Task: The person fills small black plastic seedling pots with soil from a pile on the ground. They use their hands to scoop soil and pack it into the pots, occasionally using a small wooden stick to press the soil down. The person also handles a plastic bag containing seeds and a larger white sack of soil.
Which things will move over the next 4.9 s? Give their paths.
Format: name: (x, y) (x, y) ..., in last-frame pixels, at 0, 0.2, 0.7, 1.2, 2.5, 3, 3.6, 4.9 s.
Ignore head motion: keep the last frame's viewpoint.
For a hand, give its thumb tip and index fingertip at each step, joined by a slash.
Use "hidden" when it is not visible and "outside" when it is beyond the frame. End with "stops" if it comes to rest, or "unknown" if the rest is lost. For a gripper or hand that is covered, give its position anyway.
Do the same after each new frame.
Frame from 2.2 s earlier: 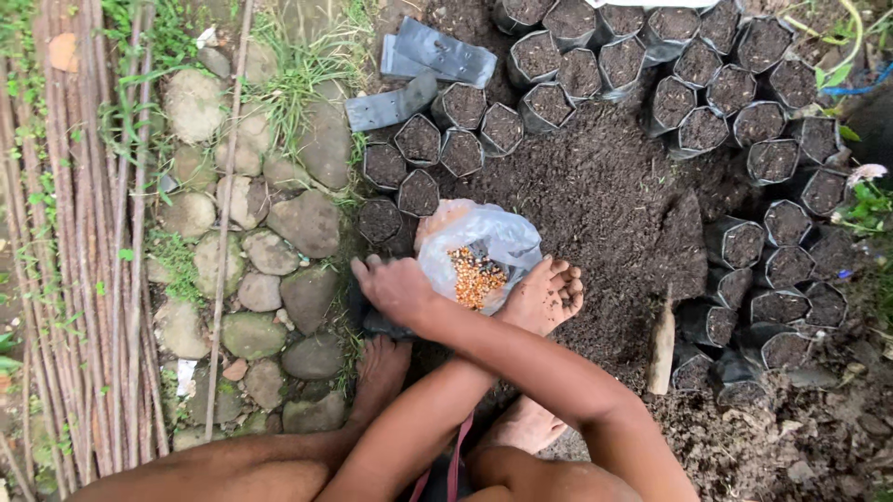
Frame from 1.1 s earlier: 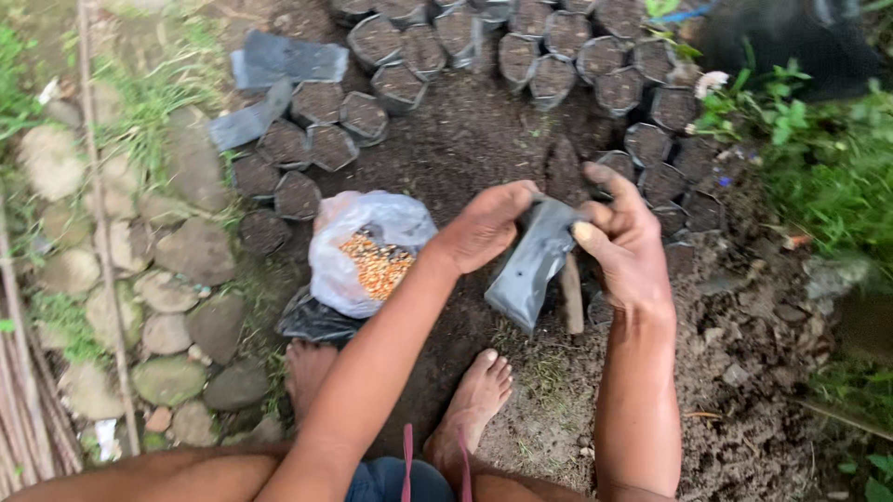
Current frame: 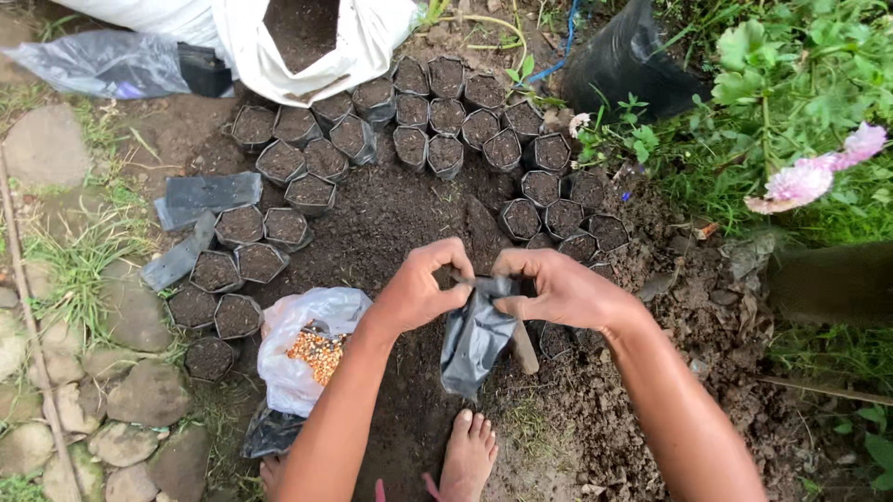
black plastic seedling pot: (476, 336) (485, 336) (465, 299) (441, 290) (468, 286) (461, 281) (490, 282) (484, 285)
left hand: (467, 283)/(470, 279) (475, 291)/(479, 277) (449, 263)/(430, 281) (424, 256)/(406, 264) (429, 249)/(457, 215) (431, 226)/(451, 248) (454, 242)/(458, 270) (461, 255)/(468, 271)
right hand: (502, 313)/(494, 300) (505, 301)/(504, 292) (487, 272)/(489, 270) (465, 283)/(458, 252) (500, 267)/(499, 261) (497, 263)/(491, 253) (529, 256)/(518, 240) (510, 262)/(513, 239)

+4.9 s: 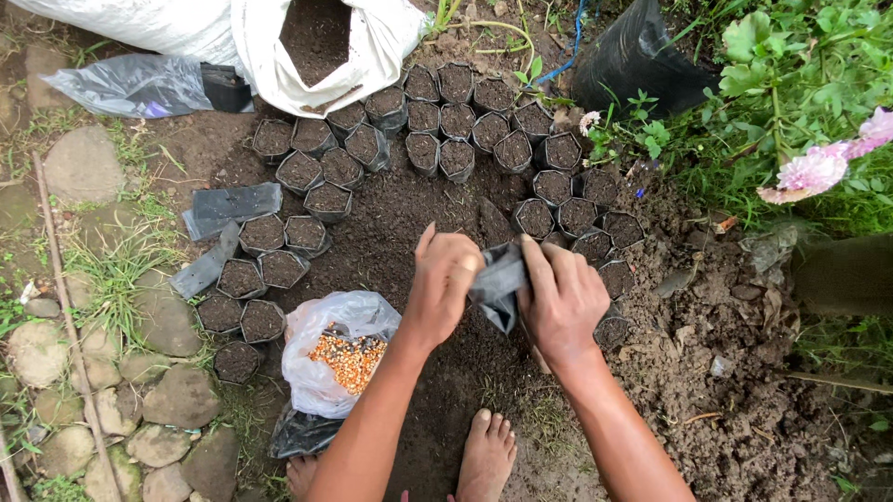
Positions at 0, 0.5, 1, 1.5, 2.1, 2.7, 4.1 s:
black plastic seedling pot: (498, 284) (508, 298) (493, 314) (498, 323) (498, 328) (491, 314) (474, 313)
left hand: (474, 256)/(482, 272) (508, 277)/(494, 288) (505, 273)/(494, 285) (498, 280)/(486, 299) (494, 297)/(487, 310) (478, 295)/(468, 301) (465, 311)/(464, 299)
right hand: (523, 261)/(524, 239) (525, 271)/(522, 252) (514, 289)/(507, 268) (518, 301)/(515, 305) (509, 308)/(511, 324) (505, 305)/(503, 317) (492, 330)/(485, 320)

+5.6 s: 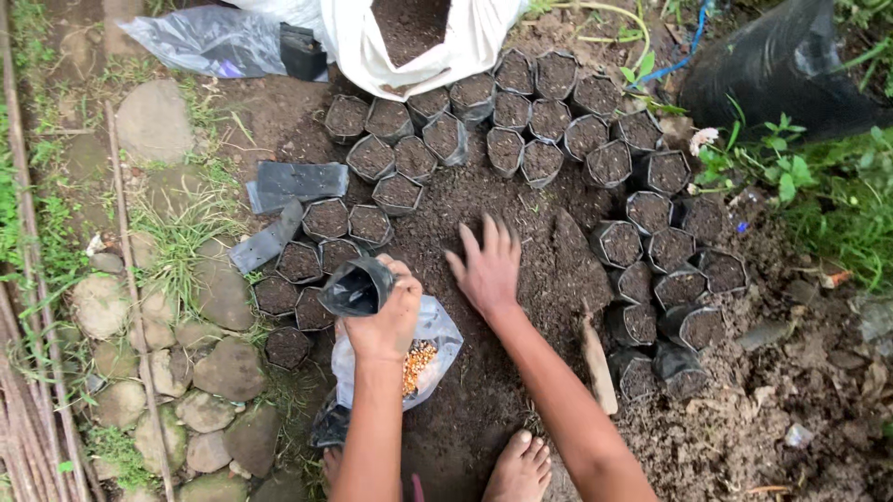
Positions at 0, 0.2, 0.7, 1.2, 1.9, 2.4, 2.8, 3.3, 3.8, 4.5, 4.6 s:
black plastic seedling pot: (357, 289) (363, 291) (416, 282) (450, 260) (515, 275) (521, 281) (521, 278) (503, 279) (466, 278) (504, 289) (511, 290)
left hand: (344, 276)/(362, 269) (353, 280)/(368, 274) (395, 276)/(408, 273) (426, 253)/(441, 253) (491, 256)/(507, 253) (497, 259)/(517, 254) (499, 257)/(523, 252) (473, 259)/(504, 254) (436, 256)/(463, 254) (472, 261)/(498, 259) (480, 261)/(504, 260)
right hand: (448, 253)/(463, 225) (409, 229)/(423, 197) (461, 263)/(476, 231) (495, 293)/(500, 275) (529, 289)/(529, 267) (541, 298)/(534, 273) (538, 305)/(527, 280) (553, 296)/(547, 282) (488, 288)/(498, 260) (543, 313)/(545, 285) (544, 320)/(539, 293)

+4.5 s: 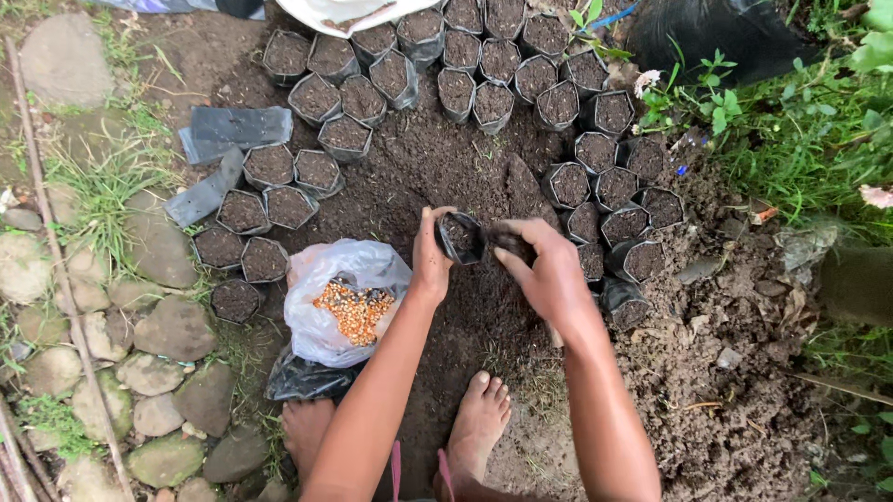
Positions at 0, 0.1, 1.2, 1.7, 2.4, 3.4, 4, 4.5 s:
black plastic seedling pot: (460, 237) (467, 238) (447, 244) (433, 234) (459, 245) (473, 246) (459, 269) (407, 256)
left hand: (427, 209)/(454, 209) (435, 209)/(460, 209) (418, 213)/(451, 211) (410, 212)/(434, 217) (433, 218)/(456, 213) (444, 217)/(474, 222) (433, 232)/(459, 233) (376, 242)/(401, 231)
right hand: (495, 250)/(497, 222) (495, 252)/(489, 225) (508, 268)/(520, 263) (440, 260)/(455, 231) (491, 261)/(492, 231) (460, 271)/(467, 246) (481, 274)/(467, 259) (409, 201)/(412, 182)

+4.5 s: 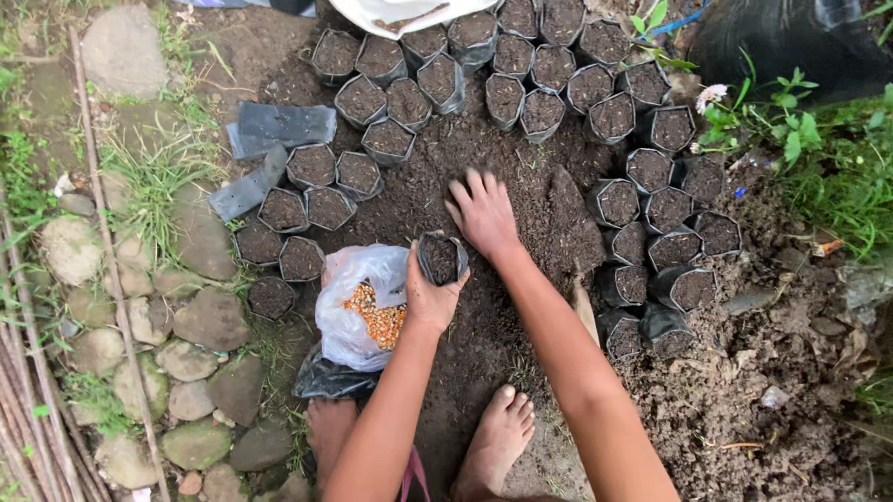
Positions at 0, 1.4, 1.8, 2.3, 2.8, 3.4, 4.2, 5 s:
black plastic seedling pot: (441, 259) (509, 258) (506, 258) (520, 272) (517, 277) (521, 277) (534, 278) (474, 262)
left hand: (411, 244)/(436, 234) (470, 232)/(499, 223) (472, 234)/(502, 225) (485, 239)/(521, 235) (487, 240)/(521, 236) (495, 250)/(532, 248) (498, 255)/(526, 248) (451, 237)/(478, 237)
right hand: (447, 204)/(451, 185) (503, 300)/(514, 278) (526, 287)/(530, 263) (497, 315)/(510, 276) (535, 288)/(531, 270) (538, 270)/(543, 264) (497, 296)/(515, 279) (492, 298)/(500, 272)

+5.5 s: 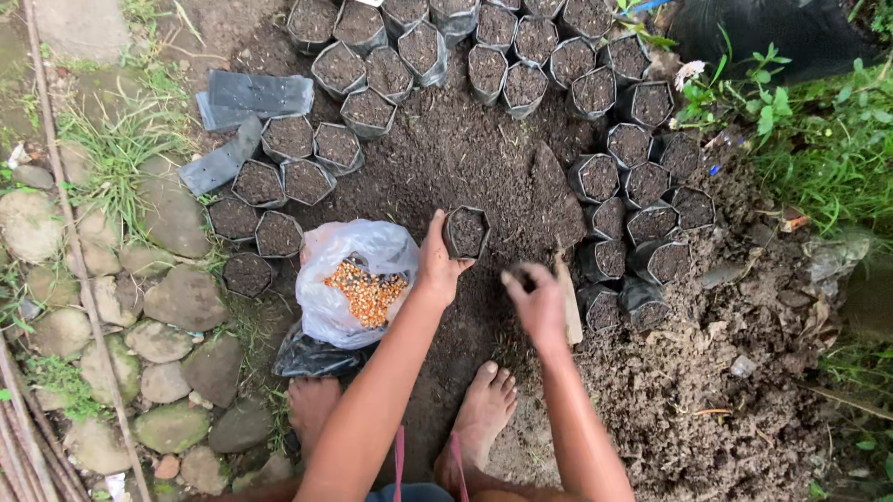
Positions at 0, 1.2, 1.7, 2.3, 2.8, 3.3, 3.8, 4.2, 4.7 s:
black plastic seedling pot: (466, 233) (503, 234) (527, 253) (508, 246) (482, 228) (491, 233) (413, 205) (410, 216) (348, 200)
corn seed: hidden hidden hidden hidden hidden hidden (410, 200) (406, 210) (343, 194)
left hand: (439, 209)/(459, 221) (476, 206)/(501, 202) (493, 222)/(524, 219) (472, 215)/(507, 214) (453, 201)/(479, 200) (463, 204)/(489, 202) (386, 182)/(413, 179) (381, 192)/(411, 192) (314, 182)/(354, 179)
right hand: (500, 278)/(511, 268) (457, 295)/(470, 267) (395, 285)/(392, 278) (388, 291)/(395, 279) (510, 247)/(526, 236) (507, 244)/(490, 230) (460, 282)/(469, 256) (476, 186)/(488, 162) (475, 276)/(485, 258)

